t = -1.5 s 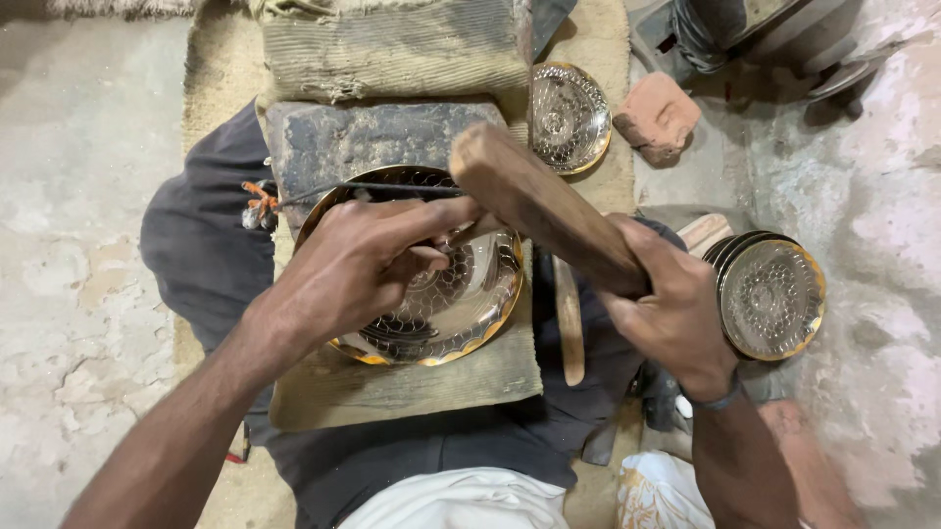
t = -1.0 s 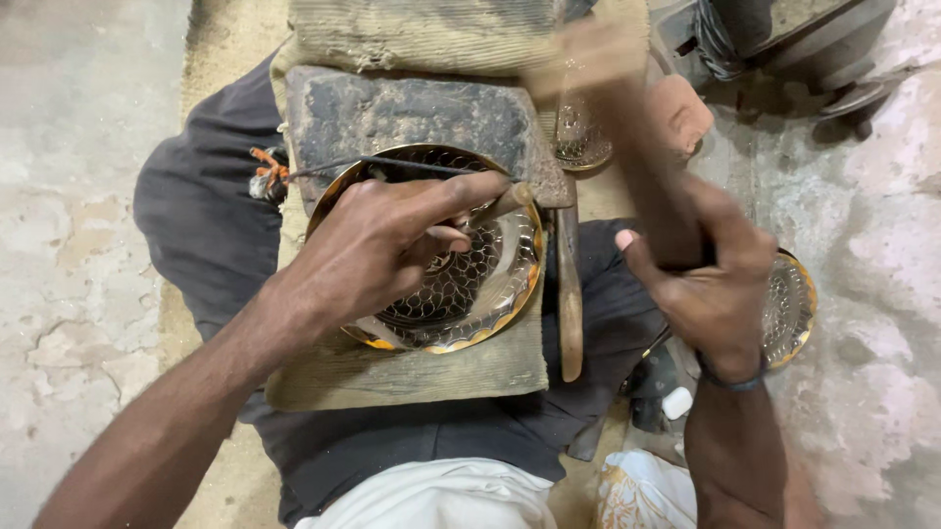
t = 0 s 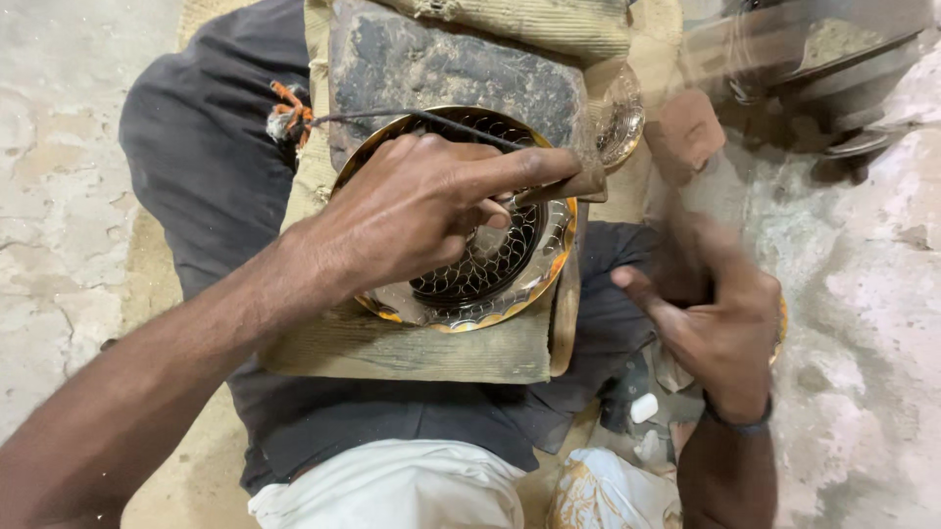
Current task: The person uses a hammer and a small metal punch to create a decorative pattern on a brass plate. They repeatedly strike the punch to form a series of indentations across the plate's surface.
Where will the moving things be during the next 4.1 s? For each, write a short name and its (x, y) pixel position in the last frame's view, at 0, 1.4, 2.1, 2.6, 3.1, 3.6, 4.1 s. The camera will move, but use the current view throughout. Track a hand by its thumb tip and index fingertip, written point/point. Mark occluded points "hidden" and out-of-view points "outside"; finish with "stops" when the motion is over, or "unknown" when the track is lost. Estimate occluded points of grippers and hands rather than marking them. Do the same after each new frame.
wooden mallet stick: (706, 169) (663, 128) (753, 196) (699, 194) (782, 231) (727, 185) (658, 178)
small metal punch: (556, 190) (521, 172) (569, 212) (557, 198) (570, 193) stops
left hand: (483, 211)/(573, 157) (482, 223)/(542, 145) (501, 234)/(588, 182) (510, 232)/(583, 165) (505, 219)/(588, 157) (504, 215)/(592, 154) (512, 215)/(592, 156)
right hand: (626, 286)/(681, 239) (582, 208)/(650, 159) (643, 260)/(714, 221) (635, 279)/(693, 243) (654, 249)/(732, 193) (640, 259)/(724, 206) (628, 269)/(692, 220)

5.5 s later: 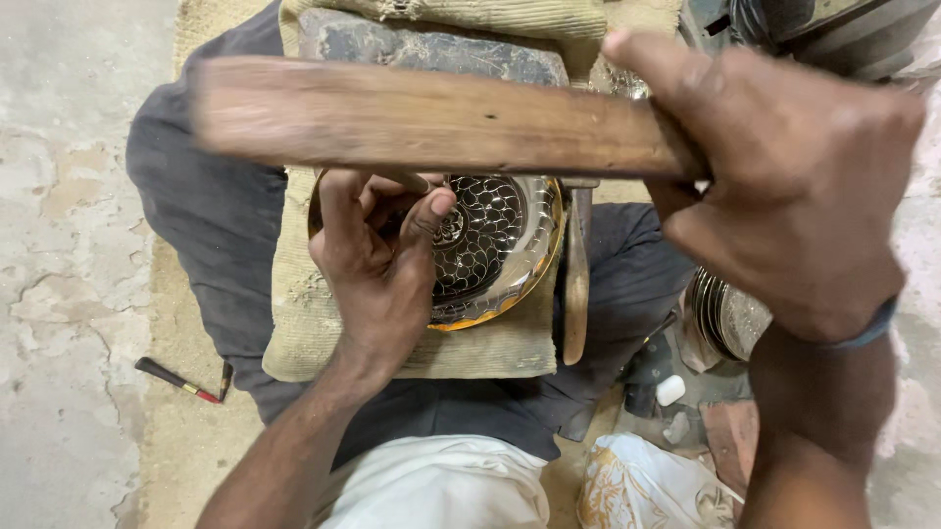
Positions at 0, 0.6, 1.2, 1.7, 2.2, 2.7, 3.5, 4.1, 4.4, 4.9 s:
wooden mallet stick: (448, 121) (393, 106) (453, 58) (517, 95) (600, 65) (586, 132) (719, 160) (790, 237) (654, 278) (734, 323)
small metal punch: (412, 181) (411, 178) (427, 156) (451, 163) (477, 161) (500, 175) (534, 191) (565, 217) (562, 229) (564, 245)
left hand: (444, 194)/(397, 174) (447, 184)/(399, 174) (454, 192)/(421, 138) (463, 189)/(450, 124) (473, 195)/(474, 120) (467, 195)/(497, 120) (475, 215)/(547, 165) (478, 226)/(583, 190) (501, 222)/(590, 202) (507, 234)/(567, 226)
right hand: (622, 138)/(616, 49) (656, 126)/outside (705, 125)/outside (725, 148)/(674, 36) (719, 172)/(678, 71) (718, 197)/(704, 116) (679, 249)/(723, 187) (649, 293)/(700, 257) (624, 328)/(683, 283) (603, 366)/(646, 337)

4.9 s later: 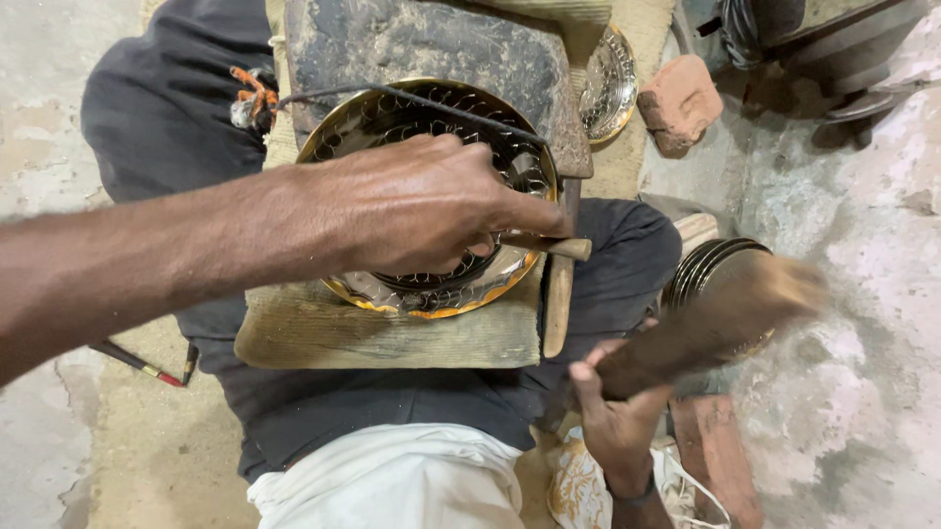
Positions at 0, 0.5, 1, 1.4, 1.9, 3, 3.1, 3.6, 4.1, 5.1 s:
wooden mallet stick: (706, 326) (601, 325) (629, 375) (629, 371) (638, 249) (547, 143) (656, 107) (481, 120) (473, 121) (447, 143)
small metal punch: (548, 244) (537, 254) (528, 267) (523, 281) (474, 146) (445, 171) (453, 162) (420, 171) (405, 180) (366, 203)
left hand: (492, 230)/(552, 225) (484, 242)/(551, 243) (469, 238)/(550, 256) (486, 241)/(536, 266) (437, 181)/(482, 129) (428, 189)/(437, 153) (428, 192)/(451, 145) (408, 193)/(423, 127) (384, 211)/(401, 138) (385, 217)/(357, 169)
right hand: (579, 364)/(621, 336) (546, 389)/(588, 354) (529, 395)/(574, 365) (531, 389)/(580, 358) (583, 308)/(634, 276) (643, 225)/(651, 168) (638, 226)/(640, 155) (623, 167)/(609, 117) (627, 174)/(603, 110) (638, 153)/(588, 70)

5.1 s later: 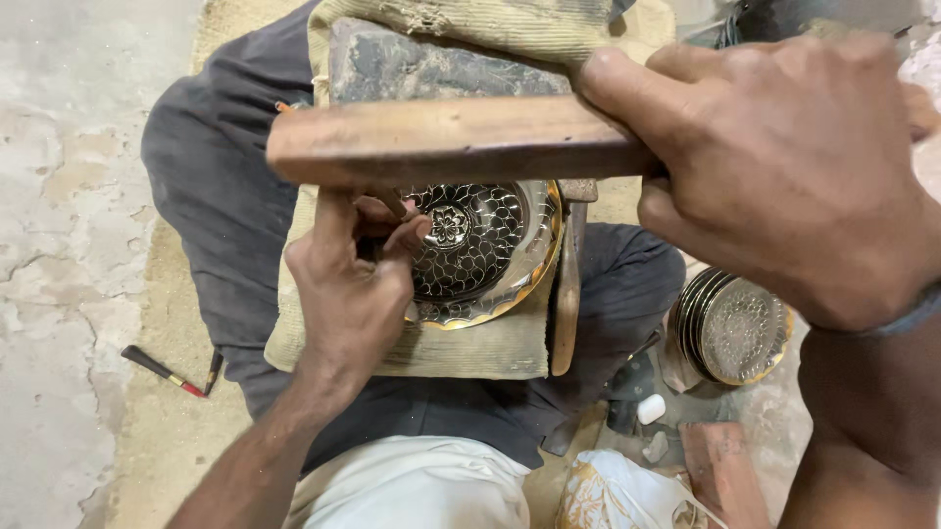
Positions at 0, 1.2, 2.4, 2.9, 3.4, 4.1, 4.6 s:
wooden mallet stick: (470, 140) (317, 147) (647, 96) (645, 226) (681, 320) (725, 339) (673, 297)
small metal punch: (390, 201) (367, 226) (490, 130) (568, 235) (567, 250) (562, 243) (555, 229)
left hand: (408, 217)/(382, 168) (411, 231)/(377, 218) (462, 184)/(496, 117) (502, 209)/(574, 224) (534, 223)/(584, 228) (490, 214)/(567, 223) (493, 206)/(550, 214)
right hand: (660, 147)/(610, 65) (602, 143)/(574, 82) (568, 193)/(610, 159) (577, 287)/(620, 270) (588, 315)/(615, 315) (589, 322)/(614, 320) (585, 317)/(627, 306)

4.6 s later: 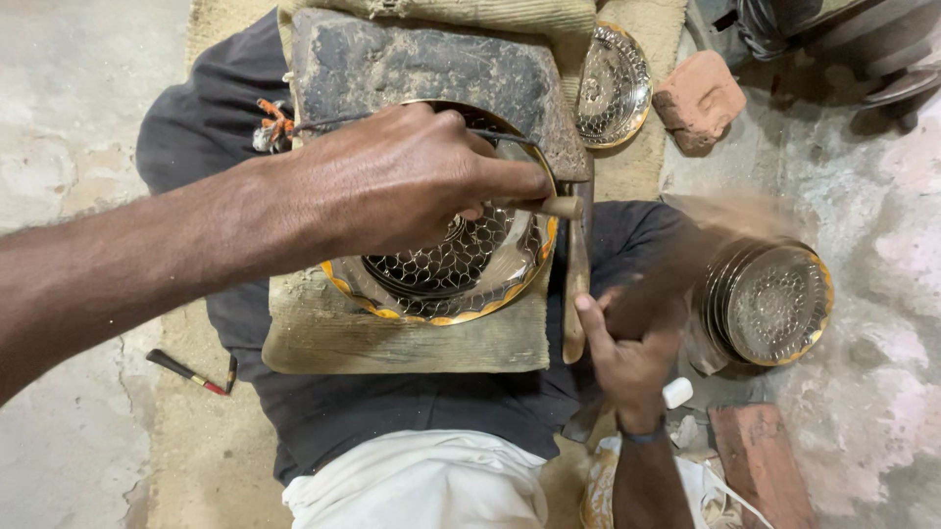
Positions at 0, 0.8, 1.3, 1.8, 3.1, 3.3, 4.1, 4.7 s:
wooden mallet stick: (684, 272) (695, 199) (761, 159) (602, 172) (567, 84) (528, 80) (493, 126) (644, 138)
small metal punch: (540, 206) (528, 189) (519, 181) (503, 171) (439, 155) (422, 153) (398, 173) (377, 192)
left hand: (471, 184)/(533, 189) (463, 196)/(531, 180) (447, 198)/(524, 162) (415, 200)/(494, 156) (404, 194)/(427, 144) (407, 190)/(418, 138) (412, 205)/(393, 147) (422, 251)/(390, 178)
right hand: (588, 298)/(633, 284) (601, 248)/(645, 226) (623, 232)/(659, 215) (629, 223)/(665, 198) (650, 181)/(629, 117) (626, 176)/(619, 111) (660, 178)/(635, 113) (568, 281)/(603, 214)

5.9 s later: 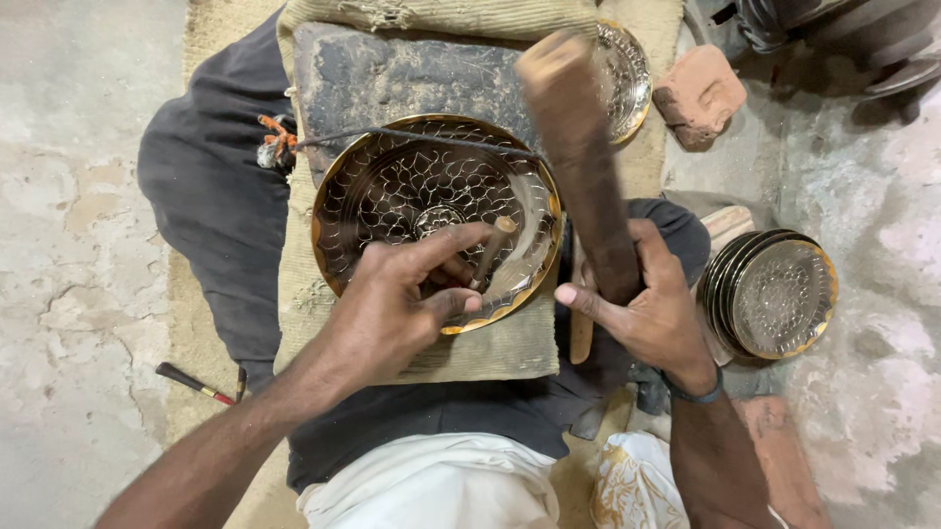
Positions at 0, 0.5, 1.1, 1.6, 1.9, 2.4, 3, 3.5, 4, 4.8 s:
wooden mallet stick: (584, 169) (732, 134) (661, 144) (576, 166) (558, 205) (599, 177) (557, 180) (609, 144) (575, 166) (637, 153)
left hand: (472, 302)/(491, 236) (476, 290)/(497, 226) (476, 293)/(498, 229) (474, 295)/(496, 229) (475, 292)/(498, 228) (479, 292)/(487, 221) (484, 287)/(491, 217) (481, 289)/(497, 216) (486, 294)/(502, 222) (483, 294)/(506, 218)
right hand: (564, 289)/(599, 241) (604, 264)/(627, 214) (627, 260)/(640, 205) (628, 281)/(637, 224) (628, 294)/(625, 216) (637, 282)/(651, 209) (641, 256)/(621, 177) (659, 263)/(637, 182) (634, 274)/(636, 199) (635, 284)/(635, 202)

